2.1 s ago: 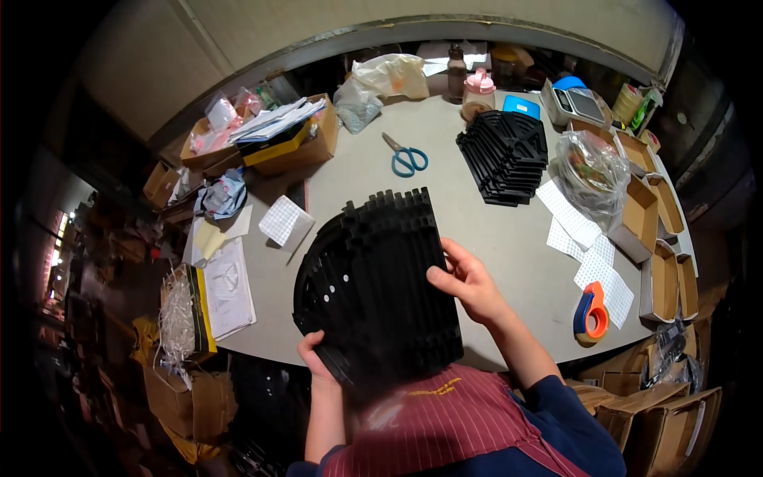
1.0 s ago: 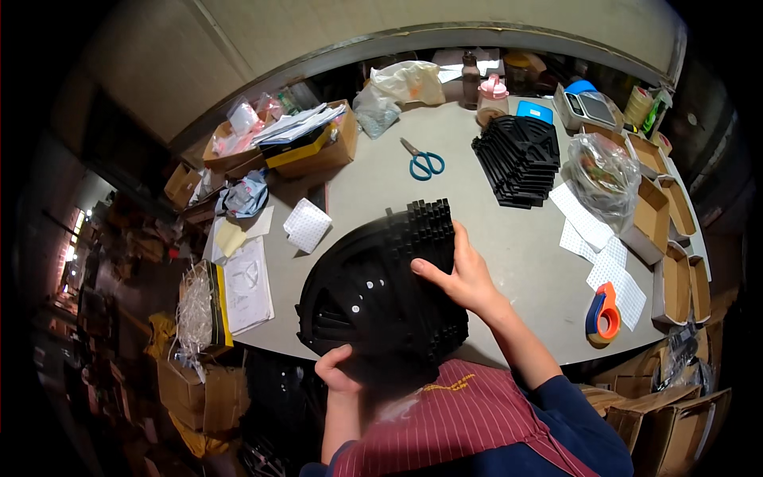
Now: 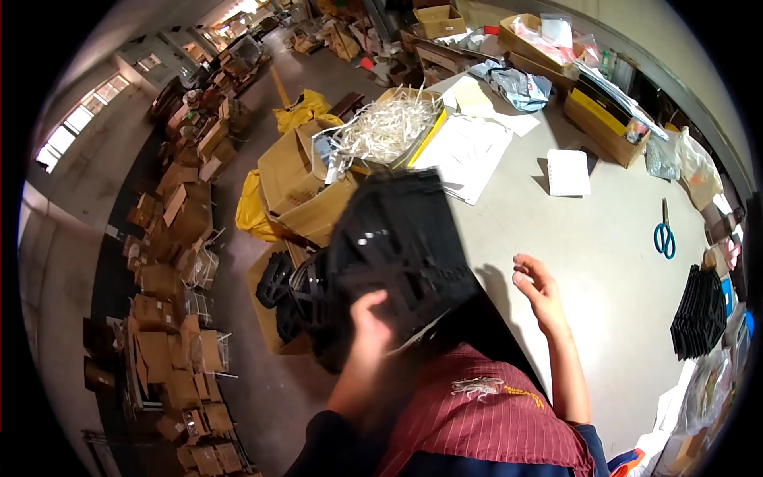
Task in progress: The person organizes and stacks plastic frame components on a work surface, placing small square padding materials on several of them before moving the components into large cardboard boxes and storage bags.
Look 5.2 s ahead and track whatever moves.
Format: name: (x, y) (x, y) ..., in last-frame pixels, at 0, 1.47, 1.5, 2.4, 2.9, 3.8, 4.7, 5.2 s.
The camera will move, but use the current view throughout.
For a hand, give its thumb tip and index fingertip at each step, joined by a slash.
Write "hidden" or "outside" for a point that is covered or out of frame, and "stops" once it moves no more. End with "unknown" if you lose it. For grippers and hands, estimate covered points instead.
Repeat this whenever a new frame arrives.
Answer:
stack of black plastic frames: (399, 253) (384, 238) (387, 230) hidden hidden hidden hidden hidden
small folded white sticker sheet: (568, 173) (568, 173) (568, 173) (539, 86) (515, 127) stops
white sticker sheet: (644, 463) (644, 463) (644, 463) hidden hidden (638, 470) (635, 332) (600, 230)
left hand: (380, 294)/(389, 276) (418, 269)/(419, 259) (422, 262)/(421, 255) (535, 113)/(529, 107) (537, 204)/(540, 177) (554, 294)/(571, 276) (575, 342)/(595, 332) (557, 253)/(562, 242)
right hand: (515, 278)/(518, 259) (545, 307)/(541, 301) (547, 307)/(543, 302) (585, 318)/(586, 307) (623, 372)/(633, 369) (646, 416)/(650, 434) (616, 374)/(631, 371) (690, 327)/(704, 328)

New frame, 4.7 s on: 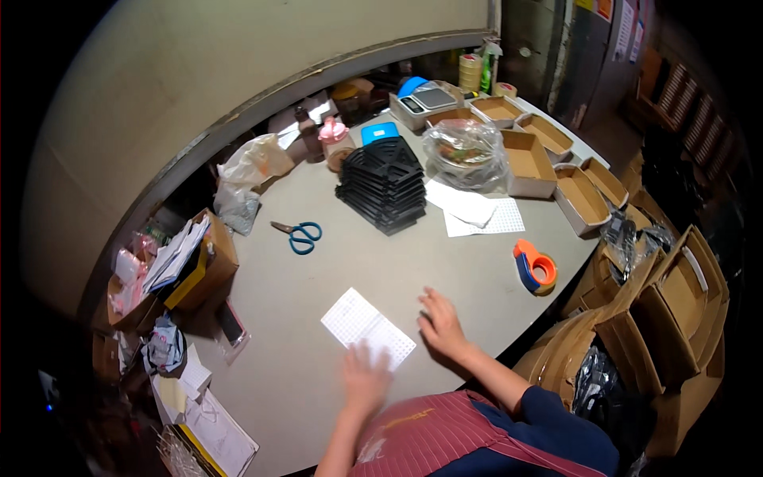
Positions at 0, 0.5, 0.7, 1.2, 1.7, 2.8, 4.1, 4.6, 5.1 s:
white sticker sheet: (367, 329) (269, 349) (257, 374) (271, 411) (271, 428) (279, 464) (294, 449) (313, 439) (282, 446)
stack of black plastic frames: (383, 184) (383, 183) (379, 189) (358, 316) (340, 353) (325, 374) stops
black fan-shaped plastic frame: hidden hidden hidden hidden hidden (319, 368) (319, 368) (353, 349) (428, 293)
left hand: (386, 371)/(377, 349) (302, 378)/(293, 369) (289, 398)/(274, 392) (291, 441)/(271, 440) (273, 437)/(264, 430) (321, 412)/(306, 392) (304, 413)/(302, 409) (294, 421)/(292, 415) (268, 437)/(267, 432)
right hand: (422, 322)/(421, 304) (391, 201)/(396, 177) (383, 209)/(389, 184) (383, 363)/(377, 334) (368, 385)/(356, 364) (354, 410)/(349, 385) (338, 322)/(342, 318) (340, 337)/(349, 319) (434, 283)/(448, 273)

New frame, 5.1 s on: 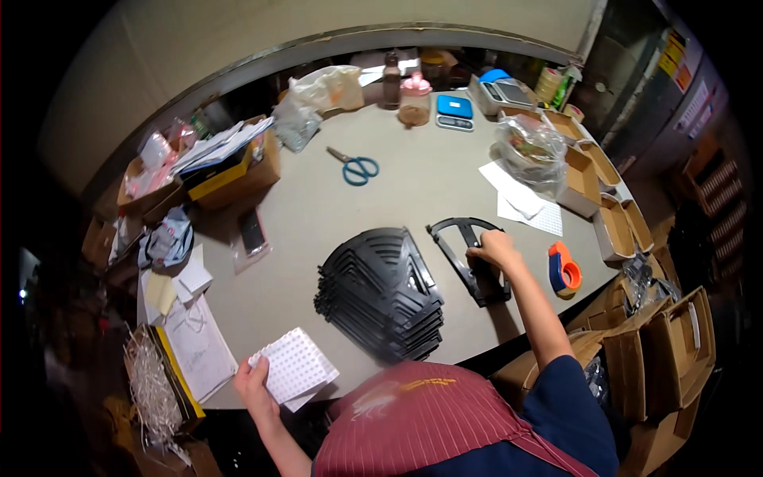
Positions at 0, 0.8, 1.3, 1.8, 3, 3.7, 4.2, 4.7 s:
white sticker sheet: (293, 367) (325, 361) (339, 342) (356, 340) (335, 359) (328, 353) stops
black fan-shaped plastic frame: (391, 277) (388, 276) (475, 255) (475, 253) (475, 253) hidden hidden hidden
black fan-shaped plastic frame: hidden hidden (382, 281) (382, 281) (387, 285) (479, 252) (480, 251) hidden
black fan-shaped plastic frame: hidden hidden hidden hidden hidden (391, 292) (395, 294) (494, 237)
left hand: (263, 359)/(263, 353) (292, 347)/(292, 343) (311, 328)/(310, 323) (336, 324)/(334, 321) (312, 347)/(313, 344) (305, 343)/(307, 340) (306, 345)/(307, 342) (300, 341)/(303, 337)
right hand: (472, 253)/(487, 249) (376, 277)/(391, 263) (473, 252)/(490, 249) (382, 313)/(379, 306) (376, 282)/(391, 268) (443, 247)/(445, 242) (371, 269)/(389, 261) (491, 234)/(504, 231)

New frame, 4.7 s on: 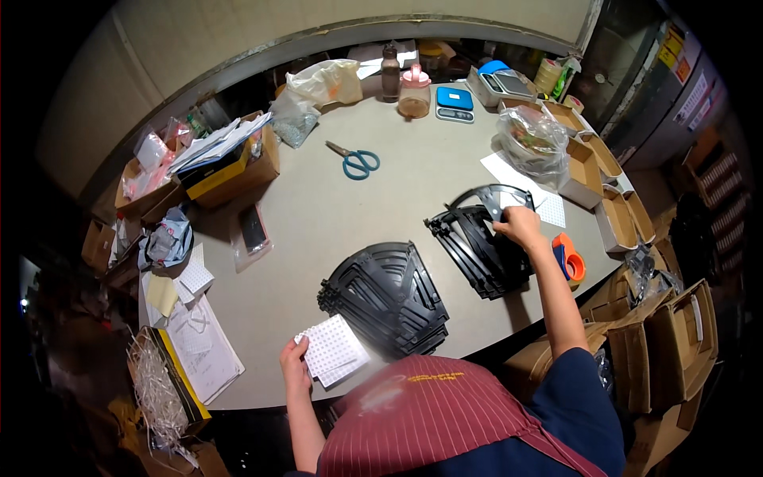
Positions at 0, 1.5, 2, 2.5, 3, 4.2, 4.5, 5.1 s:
white sticker sheet: (333, 351) (336, 351) (331, 351) (331, 349) (333, 350) (377, 349) (361, 341) (321, 346)
black fan-shaped plastic frame: (498, 229) (489, 245) hidden hidden hidden hidden hidden hidden
black fan-shaped plastic frame: hidden (394, 293) (492, 226) (492, 242) (492, 242) hidden hidden hidden
black fan-shaped plastic frame: hidden hidden (392, 298) (392, 298) (393, 298) (496, 243) stops
left hand: (305, 338)/(308, 334) (304, 348)/(308, 345) (301, 344)/(306, 341) (301, 344)/(305, 340) (302, 344)/(306, 341) (350, 331)/(355, 322) (318, 329)/(330, 329) (286, 350)/(294, 347)
right hand: (495, 227)/(508, 224) (380, 272)/(391, 263) (491, 229)/(503, 222) (397, 273)/(393, 268) (383, 296)/(396, 290) (370, 328)/(362, 319) (376, 292)/(373, 286) (383, 306)/(401, 291)

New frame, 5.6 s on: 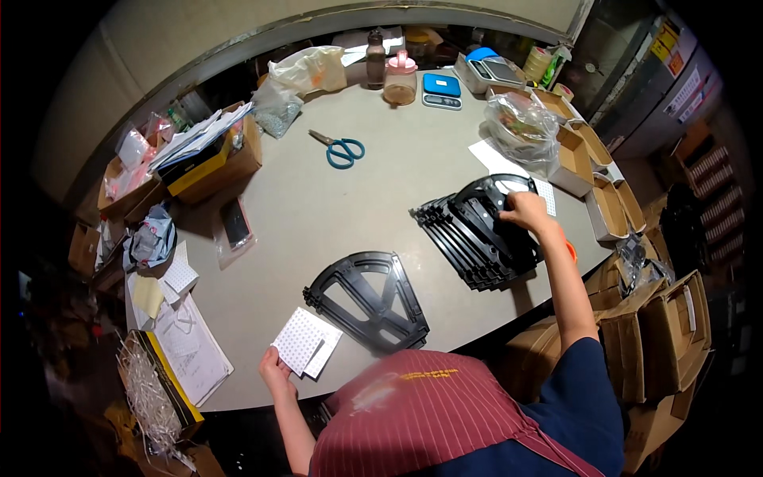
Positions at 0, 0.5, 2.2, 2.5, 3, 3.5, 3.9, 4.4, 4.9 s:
white sticker sheet: (306, 342) (305, 342) (374, 349) (342, 335) (303, 350) (293, 344) (337, 318) (354, 341) (304, 356)
black fan-shaped plastic frame: (501, 218) (488, 229) hidden hidden hidden hidden hidden hidden hidden
black fan-shaped plastic frame: hidden hidden (362, 302) (362, 302) (367, 303) (498, 194) (497, 220) stops
black fan-shaped plastic frame: hidden hidden hidden hidden hidden (374, 305) (374, 305) (374, 305) (360, 311)
left hand: (272, 347)/(280, 343) (273, 349)/(279, 345) (342, 324)/(353, 319) (302, 330)/(311, 326) (265, 355)/(272, 348) (253, 341)/(262, 338) (292, 312)/(300, 308) (326, 326)/(327, 319) (280, 352)/(280, 348)
right hand: (501, 216)/(513, 208) (371, 288)/(365, 285) (354, 324)/(349, 315) (359, 282)/(356, 277) (356, 286)/(372, 280) (501, 199)/(514, 195) (440, 240)/(454, 225) (372, 307)/(371, 299) (358, 298)/(359, 293)

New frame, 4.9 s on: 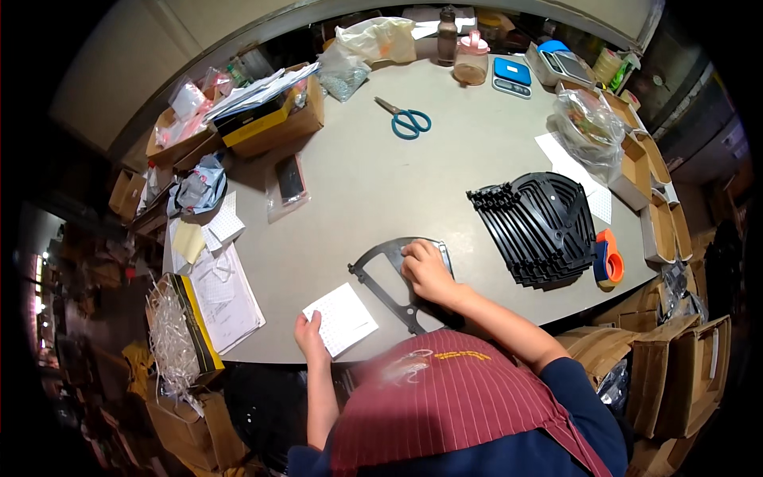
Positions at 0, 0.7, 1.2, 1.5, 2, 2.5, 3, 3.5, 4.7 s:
white sticker sheet: (340, 320) (331, 313) (337, 309) (328, 298) (295, 237) (295, 237) (295, 237) (295, 237) hidden
stack of black plastic frames: hidden hidden (535, 228) (535, 228) (532, 233) (510, 232) (458, 260) (375, 356) outside
black fan-shaped plastic frame: (408, 283) (439, 248) (563, 216) (564, 219) (560, 225) (537, 223) (490, 249) hidden hidden
left hand: (317, 312)/(317, 309) (303, 314)/(304, 311) (308, 308)/(309, 305) (300, 301)/(303, 295) (326, 270)/(296, 250) (451, 271)/(429, 244) (427, 289)/(413, 283) (356, 416)/(340, 384) outside
right hand: (406, 270)/(407, 265) (438, 262)/(452, 241) (554, 214)/(557, 201) (563, 223)/(563, 207) (580, 224)/(596, 215) (556, 234)/(547, 237) (496, 301)/(485, 271) (443, 427)/(412, 383) (591, 451)/(609, 440)

